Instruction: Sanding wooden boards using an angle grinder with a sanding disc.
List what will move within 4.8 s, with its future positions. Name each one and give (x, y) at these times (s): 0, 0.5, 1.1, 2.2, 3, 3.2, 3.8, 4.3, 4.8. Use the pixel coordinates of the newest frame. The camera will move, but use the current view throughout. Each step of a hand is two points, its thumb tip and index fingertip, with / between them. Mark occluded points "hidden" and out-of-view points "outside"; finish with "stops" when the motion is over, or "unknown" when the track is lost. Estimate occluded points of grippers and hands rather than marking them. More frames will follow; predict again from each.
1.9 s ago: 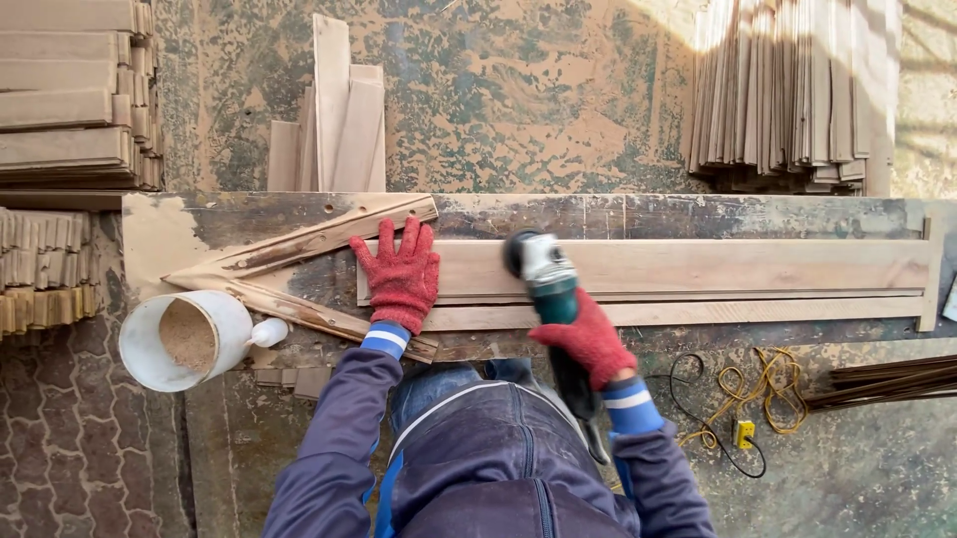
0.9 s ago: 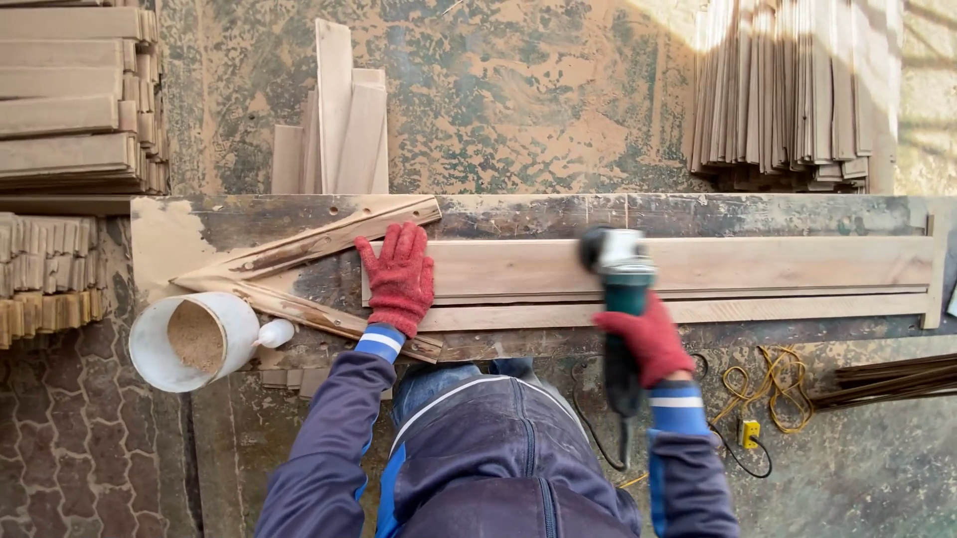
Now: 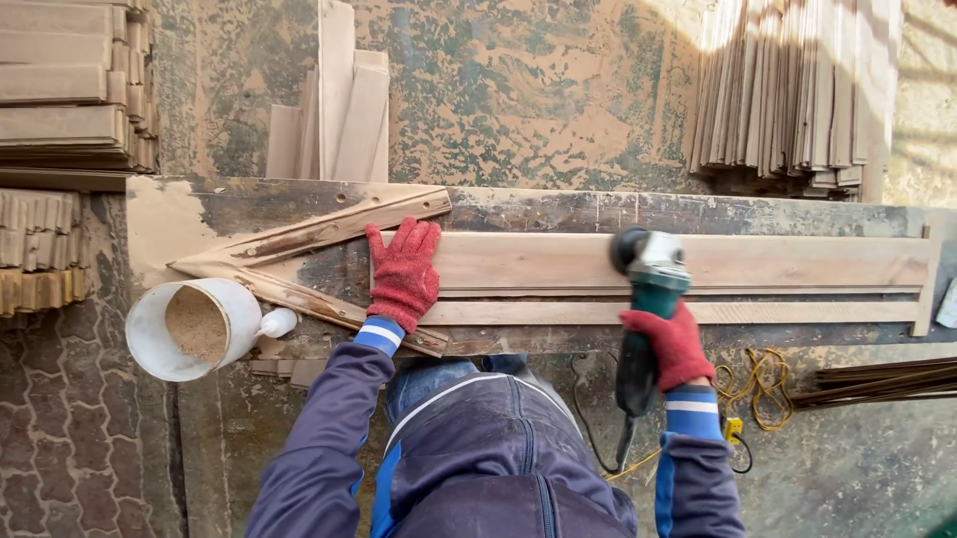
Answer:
teal angle grinder with sanding disc: (652, 299) (559, 315) (620, 325) (527, 305) (690, 305) (675, 310) (532, 304) (426, 302) (412, 304)
left hand: (429, 271)/(439, 226) (429, 268)/(439, 226) (427, 267)/(440, 225) (401, 258)/(407, 238) (723, 341)/(702, 313) (706, 341)/(688, 315) (552, 329)/(550, 310) (446, 324)/(446, 300) (438, 322)/(438, 304)
right hand: (616, 315)/(639, 304) (533, 353)/(565, 314) (578, 356)/(606, 330) (508, 345)/(525, 308) (670, 375)/(685, 333) (657, 375)/(671, 332) (525, 374)/(542, 322) (424, 382)/(445, 306) (417, 385)/(428, 307)

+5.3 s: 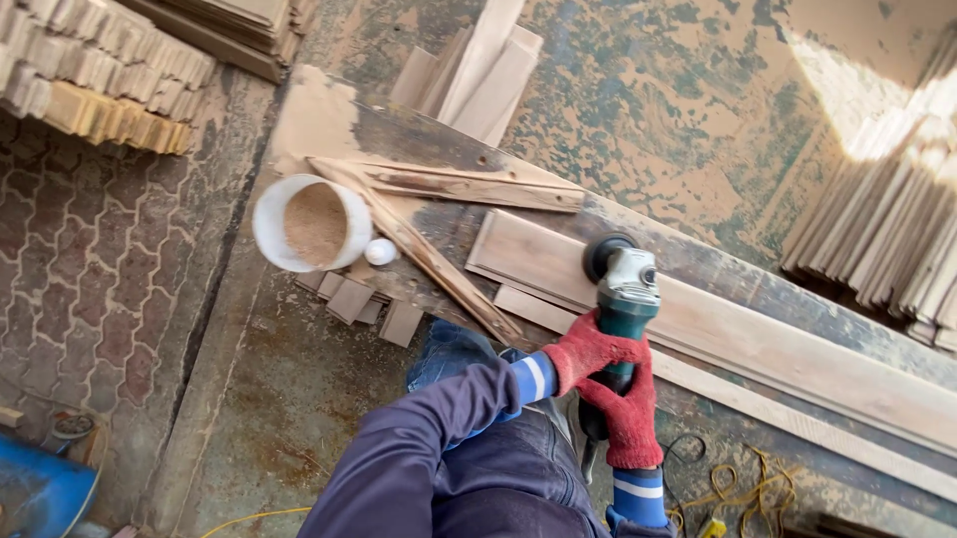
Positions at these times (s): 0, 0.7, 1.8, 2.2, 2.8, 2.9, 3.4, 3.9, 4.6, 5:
teal angle grinder with sanding disc: (621, 320) (711, 399) (525, 310) (671, 375) (582, 337) (556, 323) (570, 328) (660, 375) (512, 309) (686, 357)
left hand: (639, 354)/(636, 335) (729, 441)/(718, 411) (550, 343)/(546, 320) (685, 417)/(676, 390) (597, 370)/(594, 339) (575, 356)/(573, 333) (594, 369)/(595, 344) (672, 417)/(669, 389) (540, 326)/(523, 322) (709, 393)/(697, 372)
right hand: (585, 389)/(625, 337) (659, 453)/(689, 424) (504, 392)/(542, 316) (630, 429)/(654, 401) (555, 405)/(590, 347) (533, 396)/(567, 333) (546, 403)/(583, 333) (623, 434)/(646, 400) (485, 374)/(526, 302) (652, 412)/(676, 377)

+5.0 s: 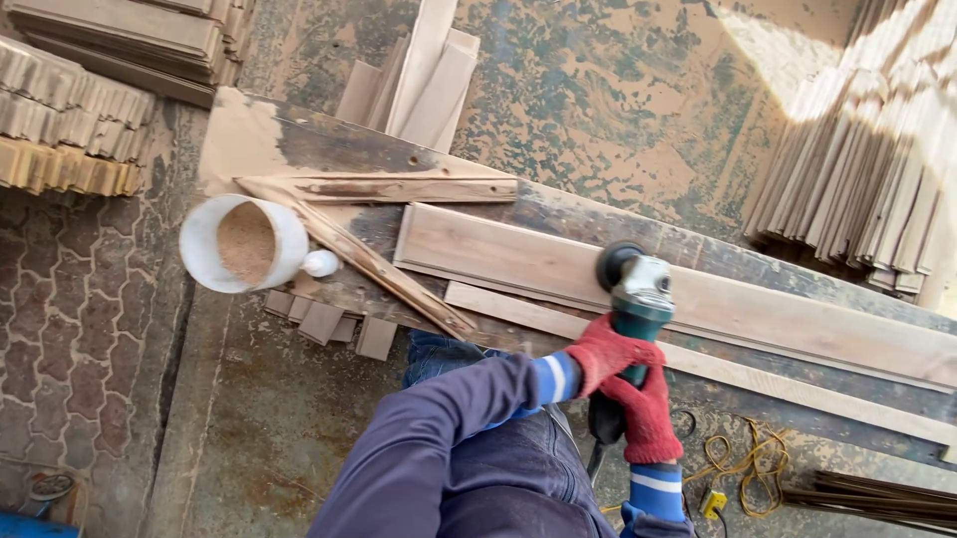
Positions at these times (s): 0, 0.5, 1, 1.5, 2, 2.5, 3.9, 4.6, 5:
teal angle grinder with sanding disc: (634, 326) (682, 341) (498, 303) (549, 309) (752, 363) (638, 295) (699, 342) (598, 315) (599, 316)
left hand: (655, 356)/(646, 339) (707, 380)/(689, 359) (523, 315)/(514, 305) (579, 322)/(561, 307) (786, 401)/(761, 378) (668, 325)/(651, 303) (730, 374)/(705, 348) (627, 331)/(612, 316) (630, 341)/(611, 319)
right hand: (609, 385)/(631, 347) (658, 398)/(676, 363) (475, 370)/(504, 308) (531, 376)/(558, 310) (724, 423)/(740, 382) (629, 361)/(640, 316) (678, 399)/(689, 362) (580, 387)/(592, 337) (581, 387)/(596, 346)

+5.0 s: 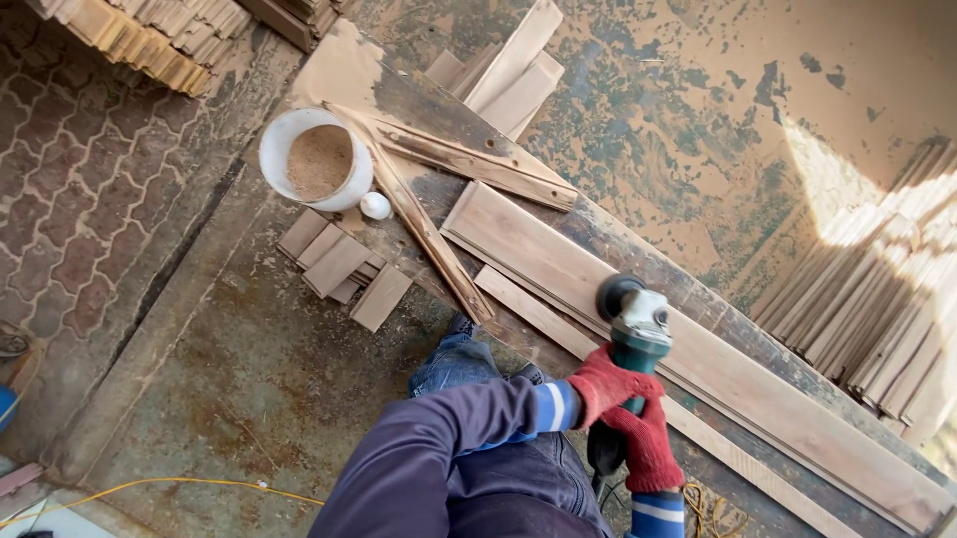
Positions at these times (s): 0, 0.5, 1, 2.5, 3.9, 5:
teal angle grinder with sanding disc: (632, 356) (506, 255) (698, 397) (730, 418) outside outside
long wide wooden board: (697, 360) (697, 360) (697, 360) (697, 360) outside (749, 381)
left hand: (658, 388)/(642, 363) (534, 267)/(518, 256) (725, 431)/(709, 413) (699, 457)/(706, 406) outside (742, 383)/(710, 376)
right hand: (597, 418)/(620, 384) (478, 309)/(503, 257) (662, 447)/(678, 420) (666, 441)/(706, 399) outside outside/(825, 537)

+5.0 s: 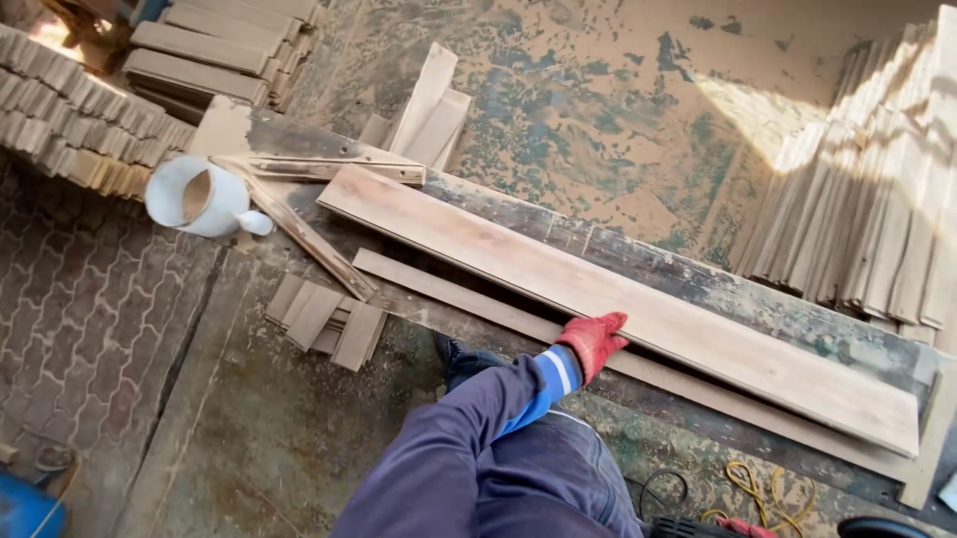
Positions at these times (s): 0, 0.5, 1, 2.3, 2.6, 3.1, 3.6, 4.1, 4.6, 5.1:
teal angle grinder with sanding disc: (800, 532) outside outside (582, 391) (450, 319) (457, 329) (496, 334) (481, 324) (407, 289) (352, 266)
long wide wooden board: (621, 303) (564, 303) (588, 299) (557, 307) stops
left hand: (624, 310)/(611, 319) (601, 331)/(603, 332) (650, 312)/(646, 272) (347, 245)/(333, 241) (359, 288)/(395, 266) (448, 328)/(469, 325) (492, 343)/(514, 334) (477, 341)/(498, 325) (401, 302)/(418, 293) (363, 272)/(370, 268)
right hand: (714, 488)/(733, 444) outside outside (539, 397)/(563, 362) (422, 337)/(447, 312) (427, 383)/(457, 365) (456, 396)/(480, 379) (441, 380)/(467, 367) (374, 349)/(401, 335) (315, 329)/(357, 310)

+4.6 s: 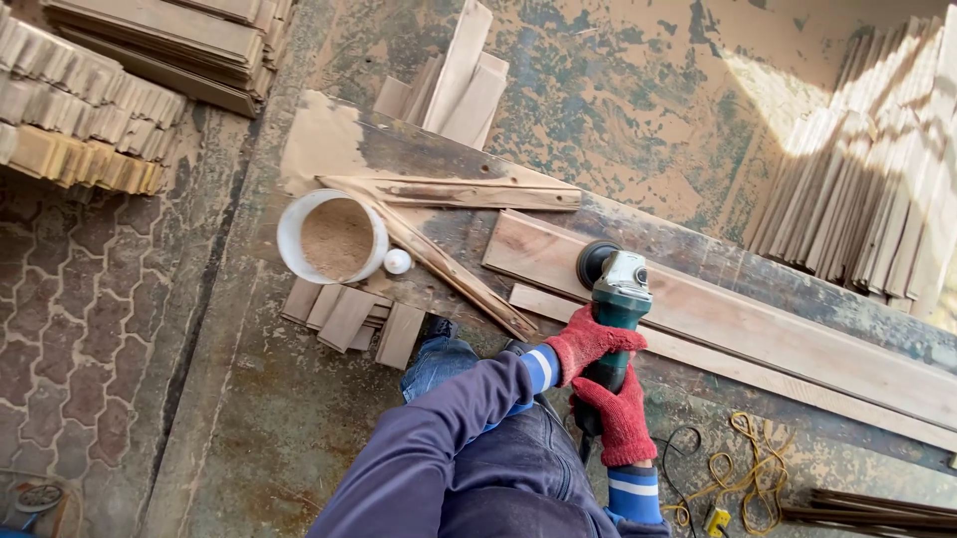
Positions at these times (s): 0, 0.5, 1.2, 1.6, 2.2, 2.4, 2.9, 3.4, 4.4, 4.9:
teal angle grinder with sanding disc: (613, 320) (539, 294) (553, 300) (650, 334) (614, 326) (568, 312) (618, 321) (649, 331) (605, 329) (537, 292)
left hand: (637, 344)/(630, 325) (571, 305)/(557, 294) (578, 311)/(571, 299) (678, 355)/(670, 343) (640, 342)/(631, 328) (594, 326)/(588, 316) (642, 335)/(634, 324) (675, 349)/(668, 337) (635, 348)/(629, 335) (564, 302)/(559, 296)
right hand: (582, 386)/(594, 364) (516, 370)/(541, 339) (538, 373)/(555, 341) (614, 396)/(627, 377) (589, 393)/(603, 365) (555, 386)/(567, 352) (591, 383)/(600, 367) (617, 394)/(625, 374) (588, 400)/(599, 371) (518, 368)/(537, 339)

